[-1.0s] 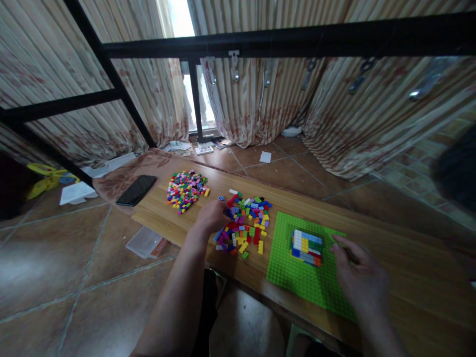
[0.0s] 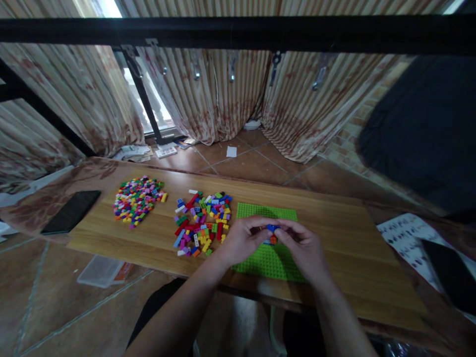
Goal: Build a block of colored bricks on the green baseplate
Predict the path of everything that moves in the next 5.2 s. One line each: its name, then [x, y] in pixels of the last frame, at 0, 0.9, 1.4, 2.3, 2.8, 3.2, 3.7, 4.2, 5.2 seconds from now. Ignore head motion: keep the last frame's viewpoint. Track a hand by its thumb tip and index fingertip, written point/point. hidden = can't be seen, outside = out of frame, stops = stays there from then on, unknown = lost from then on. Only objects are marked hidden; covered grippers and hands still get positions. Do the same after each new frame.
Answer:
left hand: [274, 233]/[282, 227] [254, 224]/[256, 216] [256, 226]/[258, 216] [266, 230]/[259, 217] [263, 230]/[259, 220] [262, 228]/[259, 218] [251, 214]/[254, 211] [256, 223]/[257, 216] [260, 226]/[258, 215]
right hand: [275, 232]/[273, 225] [276, 237]/[279, 239] [274, 238]/[276, 240] [274, 233]/[278, 229] [273, 230]/[276, 226] [272, 229]/[274, 224] [274, 232]/[275, 214] [270, 236]/[266, 218] [269, 234]/[268, 218]

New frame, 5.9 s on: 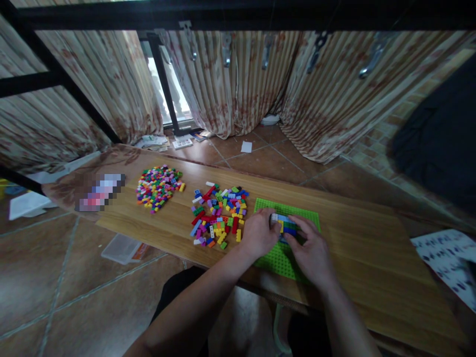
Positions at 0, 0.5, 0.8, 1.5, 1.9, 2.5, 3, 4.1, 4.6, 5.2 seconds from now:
left hand: [277, 223]/[275, 212] [277, 224]/[276, 214] [278, 224]/[276, 214] [272, 222]/[276, 213] [273, 222]/[276, 213] [273, 222]/[276, 213] [273, 223]/[276, 213] [268, 221]/[274, 211] [252, 203]/[257, 197] [193, 203]/[192, 206]
right hand: [287, 232]/[286, 217] [286, 232]/[286, 218] [286, 232]/[286, 218] [286, 232]/[284, 219] [285, 232]/[284, 219] [285, 232]/[283, 218] [286, 232]/[283, 218] [287, 232]/[286, 217] [315, 222]/[311, 216] [306, 225]/[302, 221]

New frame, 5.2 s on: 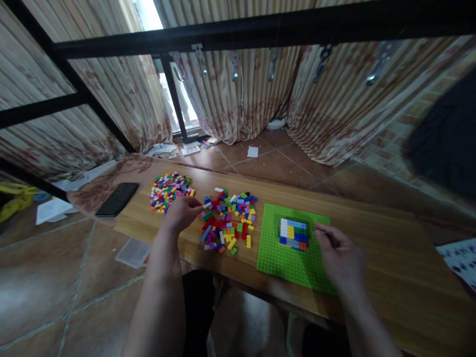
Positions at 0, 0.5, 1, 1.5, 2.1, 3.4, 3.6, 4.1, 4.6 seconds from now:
dark green brick: hidden hidden hidden hidden [207, 210] [299, 242] stops
left hand: [204, 209]/[203, 211] [203, 221]/[214, 213] [211, 214]/[213, 211] [202, 206]/[206, 205] [211, 216]/[213, 214] [282, 227]/[279, 219] [285, 231]/[279, 218] [293, 234]/[281, 216] [295, 235]/[282, 217]
right hand: [319, 232]/[315, 227] [328, 231]/[323, 227] [329, 230]/[323, 228] [329, 232]/[324, 230] [324, 232]/[319, 230] [306, 246]/[300, 239] [306, 247]/[301, 239] [318, 239]/[312, 236] [308, 238]/[306, 234]

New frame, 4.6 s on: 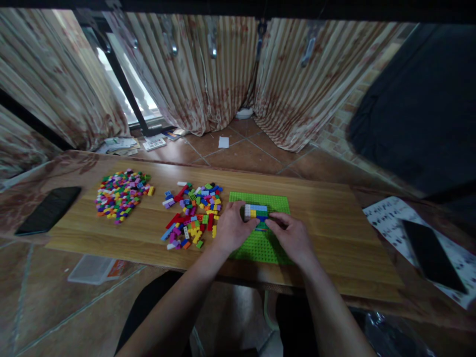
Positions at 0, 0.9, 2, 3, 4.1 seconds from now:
left hand: [256, 219]/[245, 204] [253, 218]/[245, 206] [192, 222]/[201, 218] [192, 228]/[205, 220] [200, 222]/[207, 218]
right hand: [267, 220]/[267, 217] [273, 215]/[271, 217] [256, 228]/[258, 206] [258, 227]/[260, 208] unknown

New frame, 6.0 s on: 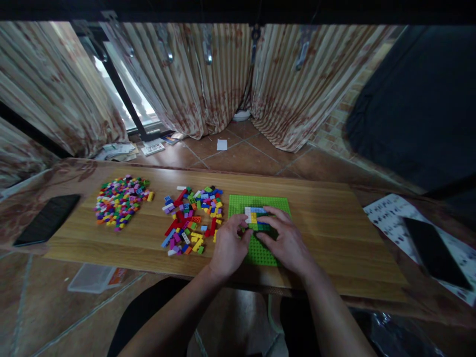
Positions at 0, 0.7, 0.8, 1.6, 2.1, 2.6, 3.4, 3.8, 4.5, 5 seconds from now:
left hand: [249, 232]/[250, 221] [240, 220]/[240, 213] [241, 219]/[241, 213] [248, 222]/[243, 213] [233, 215]/[237, 211] [186, 240]/[198, 236] [195, 235]/[208, 230] [198, 238]/[209, 236] [205, 234]/[209, 235] [247, 233]/[249, 232]
right hand: [260, 232]/[255, 222] [267, 218]/[270, 206] [265, 218]/[269, 206] [256, 221]/[264, 206] [263, 219]/[270, 207] [264, 219]/[270, 208] [266, 218]/[268, 210] [266, 218]/[269, 210] [266, 217]/[269, 210] [271, 215]/[270, 208]

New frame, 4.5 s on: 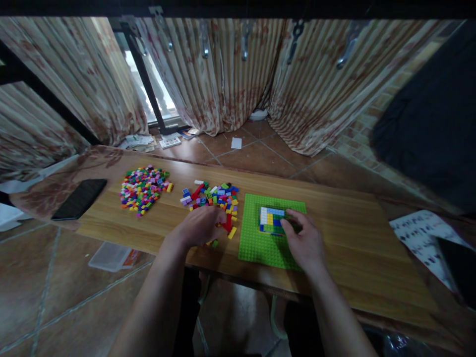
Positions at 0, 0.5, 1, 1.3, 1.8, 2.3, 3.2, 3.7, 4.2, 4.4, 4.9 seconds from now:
left hand: [220, 229]/[224, 230] [264, 232]/[265, 232] [259, 231]/[263, 229] [259, 231]/[261, 229] [259, 231]/[259, 229] [257, 230]/[260, 231] [255, 231]/[267, 214] [254, 225]/[265, 214] [231, 197]/[232, 189] [215, 189]/[214, 182] [203, 184]/[201, 178]
right hand: [284, 219]/[286, 212] [289, 217]/[288, 210] [287, 218]/[285, 212] [284, 219]/[282, 213] [271, 222]/[278, 209] [266, 222]/[278, 207] [288, 221]/[286, 214] [275, 225]/[278, 208] [276, 236]/[283, 208] [275, 236]/[282, 208] [256, 239]/[266, 210]

